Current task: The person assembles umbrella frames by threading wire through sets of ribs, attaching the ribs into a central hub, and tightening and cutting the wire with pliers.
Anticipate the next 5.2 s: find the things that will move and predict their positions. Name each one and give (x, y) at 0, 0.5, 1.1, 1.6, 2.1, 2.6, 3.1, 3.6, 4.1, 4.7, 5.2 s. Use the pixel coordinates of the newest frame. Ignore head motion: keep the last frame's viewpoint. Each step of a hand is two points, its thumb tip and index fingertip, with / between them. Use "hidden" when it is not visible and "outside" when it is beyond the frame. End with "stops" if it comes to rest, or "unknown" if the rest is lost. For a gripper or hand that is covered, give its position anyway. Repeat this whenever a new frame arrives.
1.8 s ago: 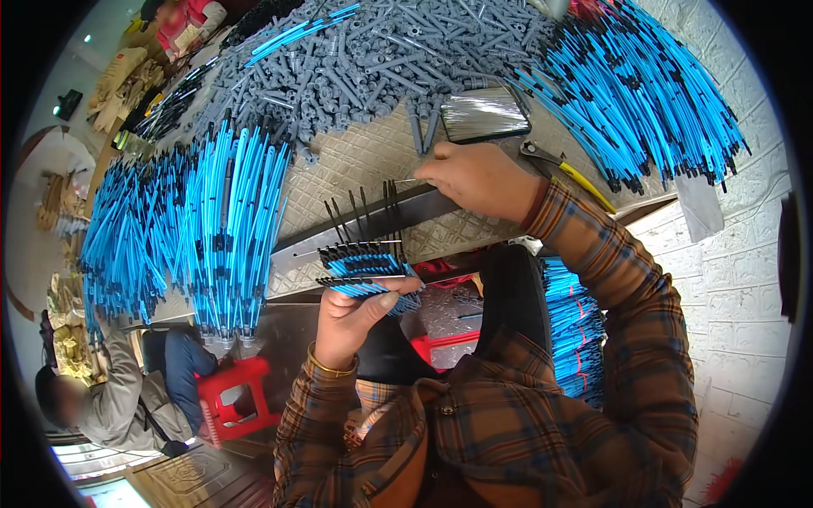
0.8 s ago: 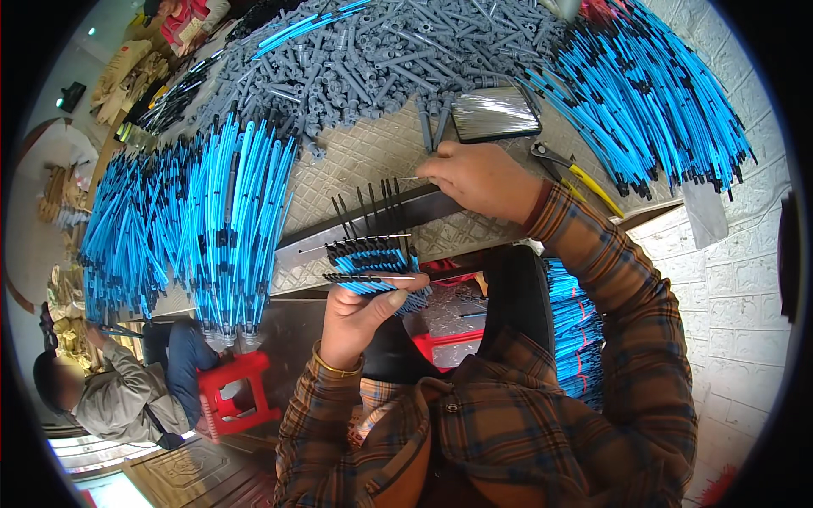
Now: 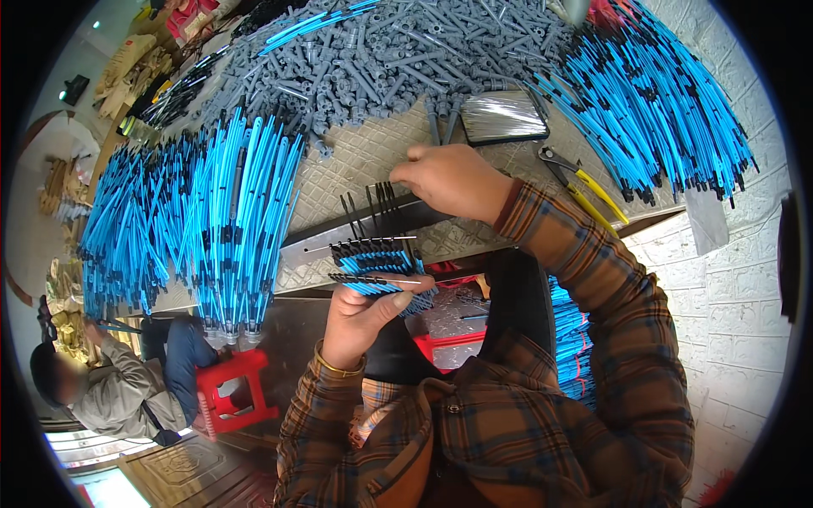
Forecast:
bundle of blue and black umbrella ribs: (379, 263) (361, 263) (363, 271) (365, 269) (360, 267) (360, 275) (354, 269) (407, 369) (423, 399) (422, 355) (413, 327)
thin silver wire: (382, 184) (366, 191) (372, 188) (370, 188) (356, 192) (347, 199) hidden hidden hidden hidden hidden
thin silver wire: (377, 279) (358, 272) (368, 298) (369, 295) (354, 289) (353, 295) (340, 288) (382, 349) (416, 394) (410, 318) (393, 281)
left hand: (404, 299)/(415, 283) (388, 300)/(396, 286) (393, 311)/(401, 295) (393, 309)/(403, 293) (377, 313)/(388, 292) (372, 319)/(387, 300) (364, 318)/(372, 303) (407, 402)/(421, 389) (422, 436)/(428, 419) (421, 360)/(425, 349) (362, 327)/(348, 308)
right hand: (413, 185)/(401, 180) (393, 191)/(382, 185) (398, 187)/(391, 186) (395, 185)/(388, 184) (375, 189)/(368, 186) (358, 195)/(355, 190) (406, 227)/(380, 213) (450, 296)/(438, 289) (462, 410)/(438, 383) (408, 377)/(406, 347) (399, 342)/(398, 335)

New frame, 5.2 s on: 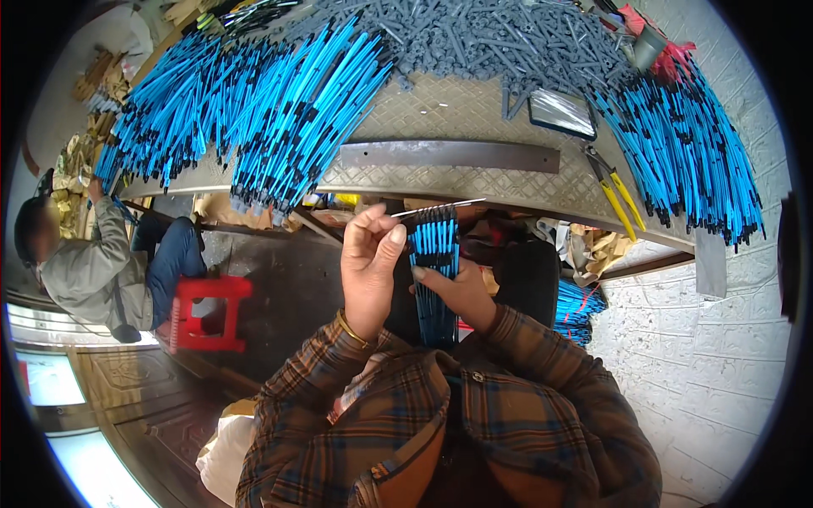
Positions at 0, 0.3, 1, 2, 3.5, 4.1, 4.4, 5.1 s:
thin silver wire: (436, 208) (433, 209) (440, 217) (437, 213) (419, 208) stops
gray plastic hub: hidden hidden hidden (400, 200) (383, 206) (393, 206) stops
left hand: (399, 235)/(390, 214) (397, 220)/(399, 216) (476, 75)/(479, 70) (390, 176)/(399, 177) (391, 227)/(391, 200) (394, 227)/(396, 203) (396, 233)/(399, 208) (397, 234)/(400, 203)
right hand: (418, 274)/(416, 270) (415, 274)/(415, 271) (434, 266)/(427, 267) (424, 274)/(418, 274) (409, 279)/(409, 275) (417, 264)/(409, 273) stops

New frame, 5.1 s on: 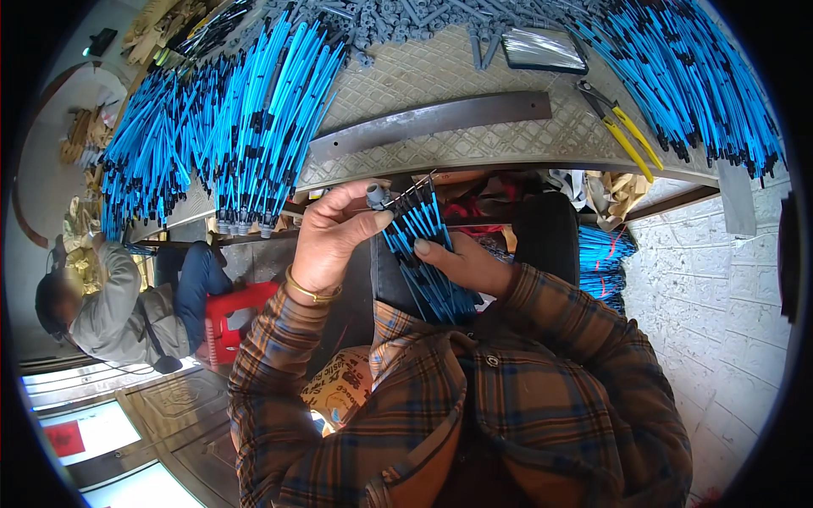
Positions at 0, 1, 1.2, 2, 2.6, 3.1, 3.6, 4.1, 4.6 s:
bundle of blue and black umbrella ribs: (424, 246) (426, 257) (425, 255) (427, 256) (429, 255) (435, 256) (442, 260) (441, 260) (439, 254)
gray plastic hub: (377, 197) (377, 211) (375, 206) (384, 204) (383, 189) (390, 194) (392, 193) (397, 192) (384, 190)
left hand: (383, 221)/(379, 187) (381, 227)/(384, 195) (381, 236)/(380, 201) (388, 223)/(394, 191) (400, 211)/(405, 179) (412, 214)/(417, 183) (410, 211)/(417, 170) (422, 197)/(419, 190) (396, 190)/(411, 185)
right hand: (417, 247)/(412, 257) (413, 256)/(415, 273) (411, 251)/(418, 272) (428, 246)/(415, 229) (429, 247)/(431, 219) (428, 248)/(423, 233) (437, 247)/(428, 243) (429, 253)/(434, 228) (437, 233)/(438, 221)

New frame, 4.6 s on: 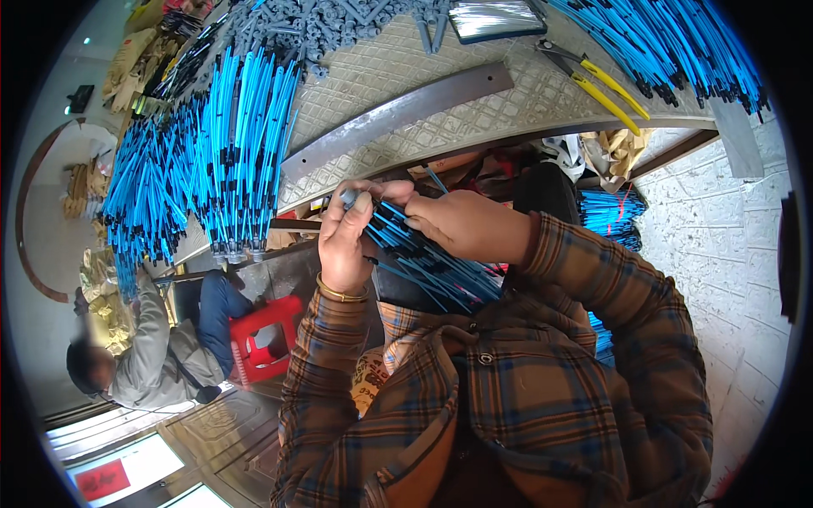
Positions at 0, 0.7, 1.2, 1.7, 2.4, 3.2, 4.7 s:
bundle of blue and black umbrella ribs: (419, 251) (413, 263) (416, 281) (403, 294) (437, 271) (449, 268) (451, 268)
gray plastic hub: (351, 199) (359, 225) (353, 249) (323, 289) (411, 235) (424, 230) (432, 269)
yellow-handled pliers: (586, 76) (586, 76) (586, 76) (586, 76) (586, 76) (586, 68) (510, 251)
left hand: (362, 198)/(377, 189) (383, 220)/(382, 216) (385, 237)/(375, 241) (351, 269)/(337, 272) (441, 235)/(420, 203) (454, 225)/(443, 223) (464, 282)/(446, 258)
right hand: (415, 230)/(416, 218) (426, 255)/(423, 238) (438, 256)/(429, 240) (431, 273)/(421, 260) (441, 243)/(431, 223) (574, 104)/(584, 79) (542, 275)/(534, 256)

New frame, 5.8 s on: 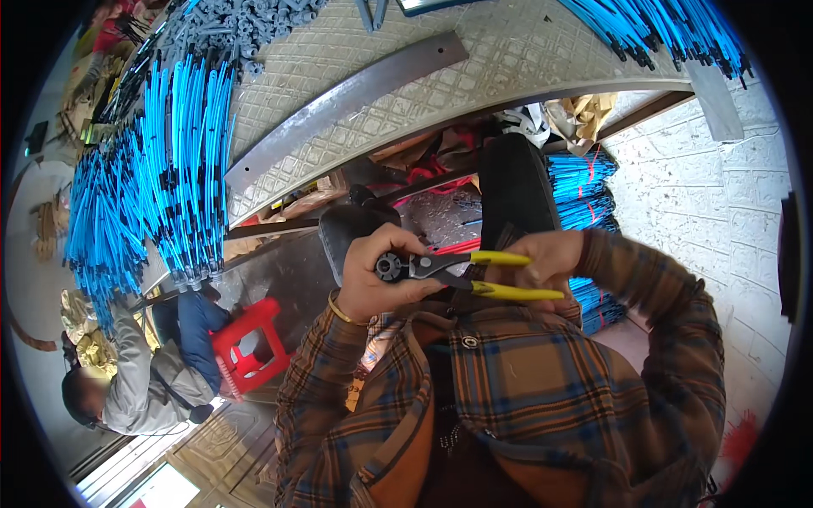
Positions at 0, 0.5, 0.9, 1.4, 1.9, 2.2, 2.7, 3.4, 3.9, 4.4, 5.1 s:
bundle of blue and black umbrella ribs: hidden hidden hidden hidden hidden (431, 279) (423, 289) (394, 285) (402, 284) (398, 286) (395, 281)
gray plastic hub: (389, 267) (397, 266) (393, 261) (407, 267) (405, 270) (402, 272) (386, 262) (339, 261) (353, 260) (349, 266) (341, 256)
yellow-handled pliers: (473, 272) (479, 278) (479, 253) (489, 269) (485, 266) (481, 271) (475, 253) (405, 261) (414, 255) (407, 252) (400, 243)
left hand: (429, 290)/(415, 254) (435, 291)/(424, 249) (442, 291)/(427, 237) (452, 296)/(445, 250) (449, 287)/(443, 253) (446, 283)/(439, 255) (434, 268)/(422, 240) (301, 268)/(369, 216) (320, 256)/(380, 227) (318, 268)/(381, 219) (306, 254)/(362, 201)
right hand: (519, 291)/(491, 286) (523, 294)/(490, 276) (516, 275)/(485, 245) (518, 273)/(515, 285) (518, 269)/(512, 277) (508, 280)/(500, 285) (497, 274)/(503, 246) (446, 278)/(453, 252) (462, 260)/(470, 235) (457, 262)/(463, 234) (448, 251)/(450, 227)

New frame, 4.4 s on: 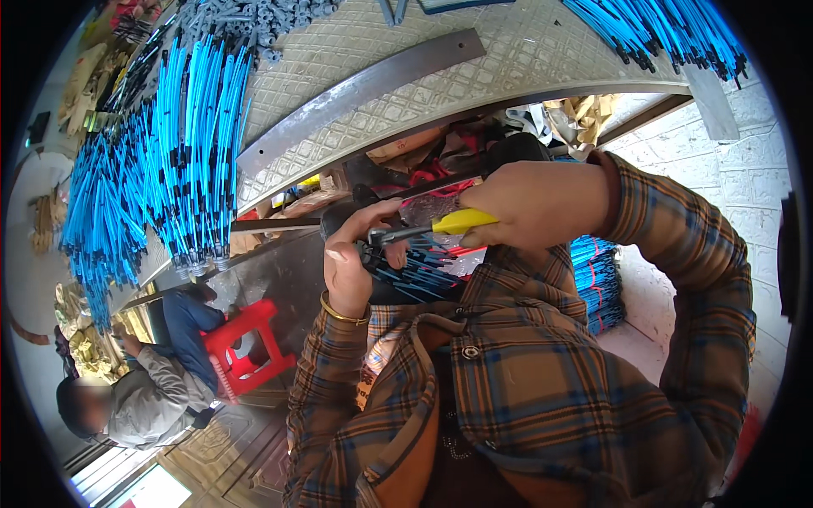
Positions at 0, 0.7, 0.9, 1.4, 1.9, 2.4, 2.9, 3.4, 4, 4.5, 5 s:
gray plastic hub: (365, 250) (356, 241) (341, 254) (336, 253) (362, 251) (369, 246) (368, 249) (354, 246) (369, 242) (362, 223) (381, 225)
yellow-handled pliers: (434, 226) (422, 225) (415, 212) (402, 226) (459, 235) (461, 229) (464, 241) (437, 255) (466, 263) (463, 239) (473, 253)
left hand: (335, 247)/(395, 206) (322, 234)/(376, 188) (298, 258)/(359, 182) (394, 260)/(369, 222) (408, 249)/(394, 230) (417, 253)/(406, 231) (418, 260)/(405, 235) (408, 270)/(393, 239) (416, 284)/(412, 236) (414, 257)/(404, 208) (427, 269)/(419, 223)
right hand: (474, 247)/(479, 220) (462, 239)/(463, 216) (429, 243)/(418, 221) (411, 252)/(410, 233) (493, 262)/(472, 242) (501, 257)/(470, 232) (500, 270)/(486, 250) (453, 274)/(457, 268) (511, 281)/(472, 294) (510, 266)/(470, 230) (510, 283)/(469, 254)

